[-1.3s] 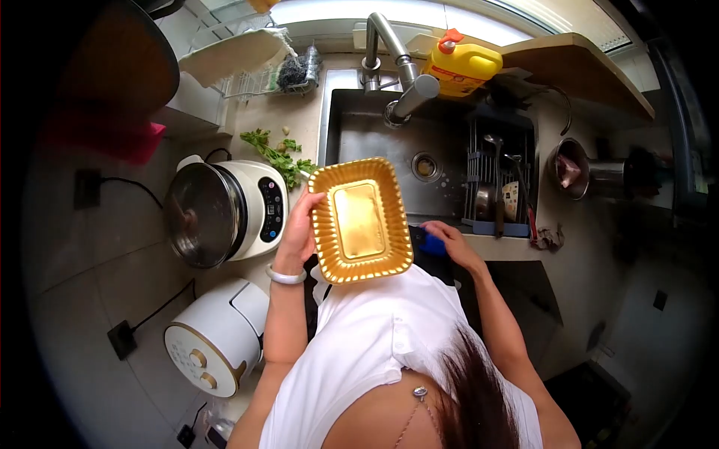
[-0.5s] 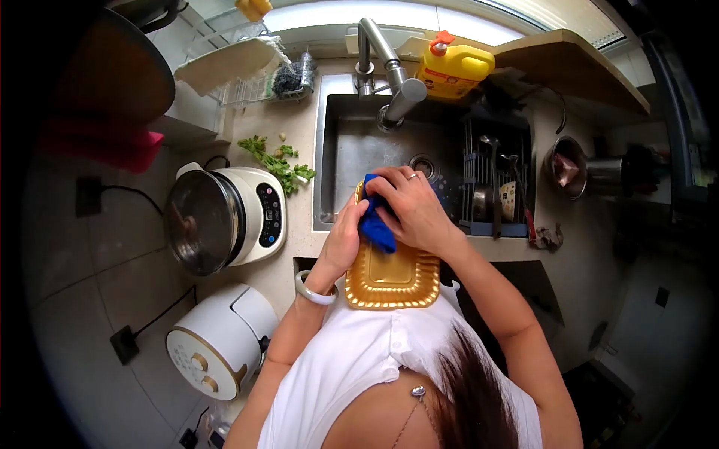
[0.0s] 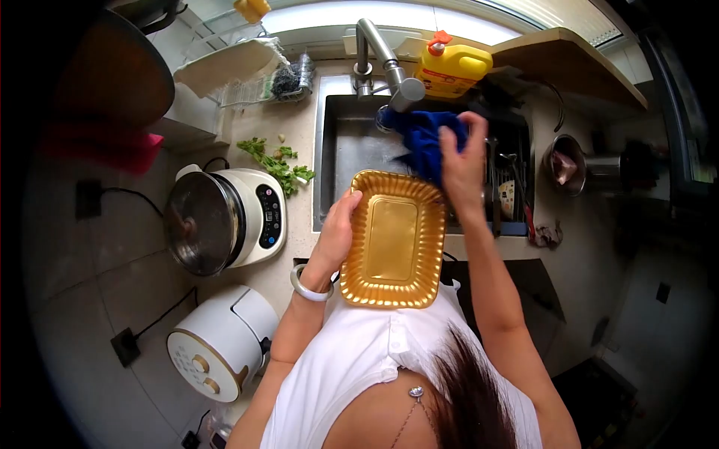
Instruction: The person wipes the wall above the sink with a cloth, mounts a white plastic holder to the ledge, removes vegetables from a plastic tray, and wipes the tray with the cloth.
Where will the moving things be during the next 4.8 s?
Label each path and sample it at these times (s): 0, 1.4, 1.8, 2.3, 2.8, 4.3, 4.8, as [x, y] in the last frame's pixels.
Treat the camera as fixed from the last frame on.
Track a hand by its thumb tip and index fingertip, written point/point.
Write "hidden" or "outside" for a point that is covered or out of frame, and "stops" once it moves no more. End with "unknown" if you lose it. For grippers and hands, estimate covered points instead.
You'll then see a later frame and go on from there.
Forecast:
blue cloth: [427, 140] [396, 254] stops
right hand: [441, 130]/[452, 118] [380, 197]/[388, 180] [379, 196]/[389, 179] [377, 194]/[388, 179] [376, 194]/[387, 178] [376, 197]/[388, 178] [376, 201]/[387, 175]

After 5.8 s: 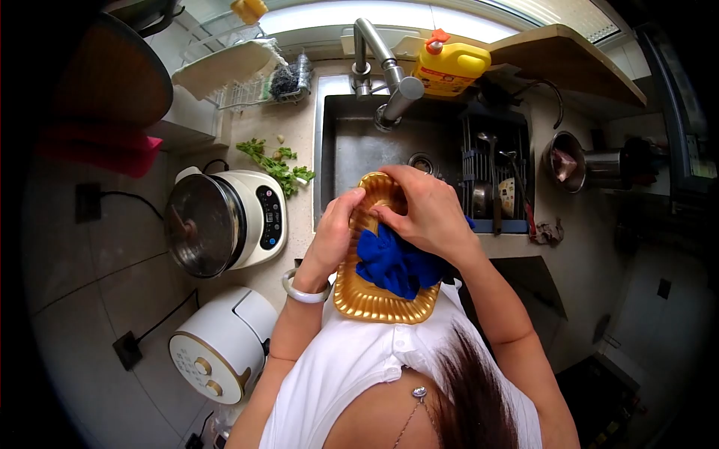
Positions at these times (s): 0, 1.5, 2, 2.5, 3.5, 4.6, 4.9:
gold plastic tray: [388, 248] [396, 220] [380, 189] [381, 188] [377, 222] [389, 256] [390, 257]
blue cloth: [395, 262] [382, 195] [410, 174] [370, 226] [397, 220] [396, 246] [397, 244]
left hand: [353, 188]/[382, 197] [367, 190]/[376, 172] [310, 192]/[355, 164] [301, 196]/[322, 155] [327, 203]/[344, 186] [362, 206]/[368, 198] [365, 211]/[363, 210]
right hand: [375, 205]/[386, 174] [386, 202]/[388, 186] [406, 194]/[419, 154] [377, 220]/[373, 207] [386, 179]/[398, 159] [376, 207]/[378, 198] [381, 200]/[382, 198]

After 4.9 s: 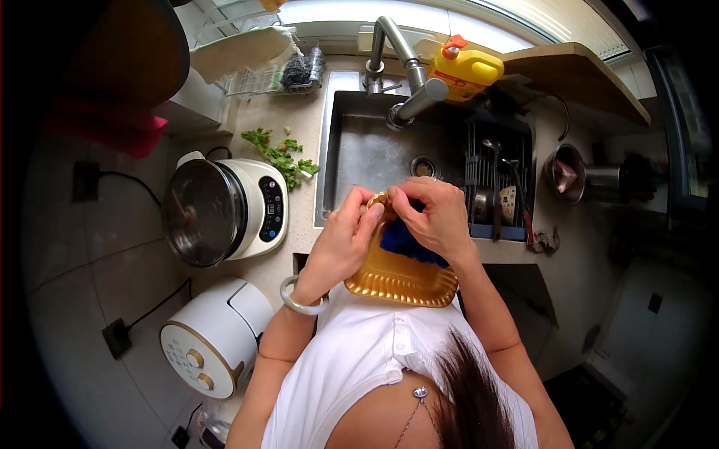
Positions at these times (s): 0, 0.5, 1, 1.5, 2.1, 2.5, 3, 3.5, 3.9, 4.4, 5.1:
gold plastic tray: [400, 254] [398, 256] [396, 254] [403, 251] [404, 236] [407, 238] [404, 242] [408, 247] [415, 246] [409, 229] [412, 242]
blue cloth: [408, 241] [412, 243] [410, 242] [410, 240] [412, 227] [412, 229] [418, 232] [435, 235] [445, 233] [422, 221] [421, 232]
left hand: [379, 206]/[375, 206] [383, 209]/[379, 208] [381, 204]/[382, 204] [375, 187]/[385, 192] [382, 203]/[388, 189] [377, 214]/[391, 198] [375, 207]/[387, 209] [387, 214]/[385, 222] [390, 209]/[389, 215] [391, 197]/[392, 177] [388, 201]/[392, 189]
right hand: [395, 196]/[395, 195] [396, 205]/[389, 195] [396, 201]/[388, 193] [393, 205]/[392, 190] [400, 186]/[399, 178] [395, 193]/[402, 180] [397, 195]/[399, 187] [408, 200]/[412, 208] [418, 197]/[432, 204] [405, 178]/[407, 163] [400, 185]/[399, 174]

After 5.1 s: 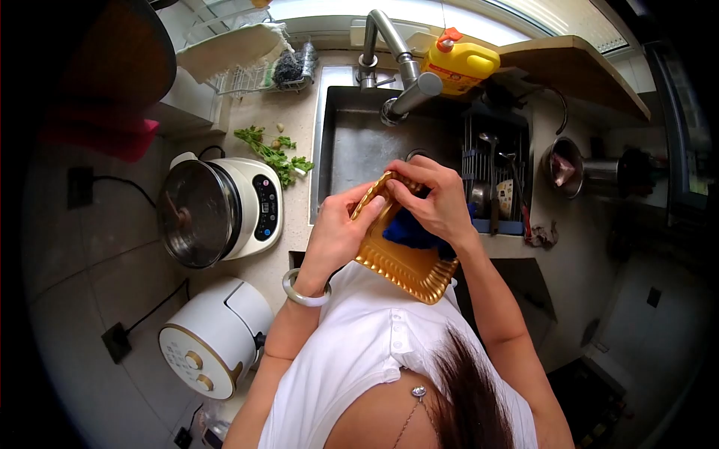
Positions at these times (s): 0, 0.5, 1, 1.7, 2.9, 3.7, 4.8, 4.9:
gold plastic tray: [406, 240] [402, 246] [403, 247] [400, 243] [406, 217] [407, 246] [380, 219] [377, 210]
blue cloth: [415, 230] [413, 238] [421, 241] [415, 237] [412, 214] [426, 244] [400, 214] [393, 204]
left hand: [381, 199]/[385, 186] [372, 196]/[384, 197] [375, 199]/[386, 200] [373, 196]/[383, 195] [364, 209]/[372, 187] [384, 201]/[399, 208] [349, 178]/[364, 179] [342, 172]/[359, 172]
right hand: [393, 183]/[391, 172] [390, 193]/[386, 174] [395, 196]/[386, 175] [395, 194]/[384, 175] [414, 222]/[411, 209] [412, 208]/[410, 202] [380, 178]/[376, 173] [373, 174]/[372, 167]

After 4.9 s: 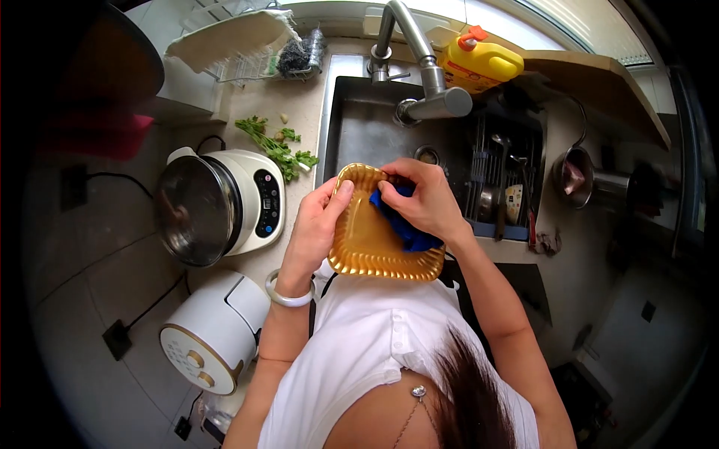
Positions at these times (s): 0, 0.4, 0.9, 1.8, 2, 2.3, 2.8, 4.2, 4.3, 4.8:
gold plastic tray: [386, 224] [378, 212] [376, 207] [412, 223] [415, 230] [411, 236] [413, 239] stops
blue cloth: [404, 221] [391, 191] [387, 181] hidden hidden hidden [480, 253] stops
left hand: [351, 183]/[369, 183] [335, 166]/[356, 168] [337, 163]/[359, 167] [352, 177]/[378, 185] [364, 182]/[389, 192] [366, 191]/[388, 200] [372, 194]/[392, 202] [369, 192]/[388, 201] stops
right hand: [384, 185]/[383, 176] [377, 169]/[375, 163] [380, 176]/[378, 152] [483, 197]/[485, 182] [410, 197]/[414, 178] [402, 195]/[403, 191] [401, 198]/[405, 193] [393, 202]/[404, 192] stops

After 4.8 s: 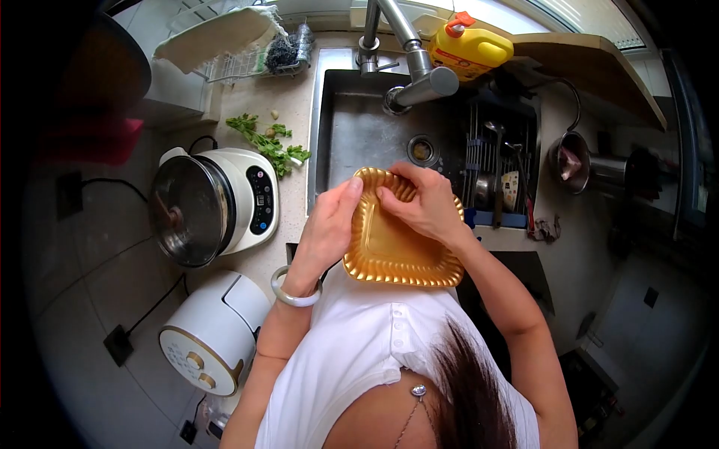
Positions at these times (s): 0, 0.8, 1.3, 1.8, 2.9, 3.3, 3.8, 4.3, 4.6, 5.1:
gold plastic tray: [402, 230] [402, 227] [404, 227] [402, 228] [407, 194] [370, 184] [395, 184] [393, 203] stops
blue cloth: [474, 238] [474, 238] [474, 238] [474, 238] [474, 238] [474, 238] [485, 208] [404, 159] [397, 193] [407, 198]
left hand: [357, 179]/[379, 187] [355, 176]/[378, 183] [356, 175]/[379, 184] [355, 174]/[377, 185] [344, 173]/[362, 175] [312, 165]/[328, 166] [323, 162]/[349, 159] [361, 186]/[367, 174] [371, 189]/[367, 168] [382, 182]/[383, 163]
right hand: [383, 188]/[392, 177] [379, 184]/[388, 173] [378, 182]/[389, 172] [376, 179]/[389, 176] [375, 195]/[390, 204] [474, 182]/[476, 170] [503, 195]/[506, 182] [383, 188]/[384, 171] [381, 189]/[373, 178] [399, 184]/[391, 173]

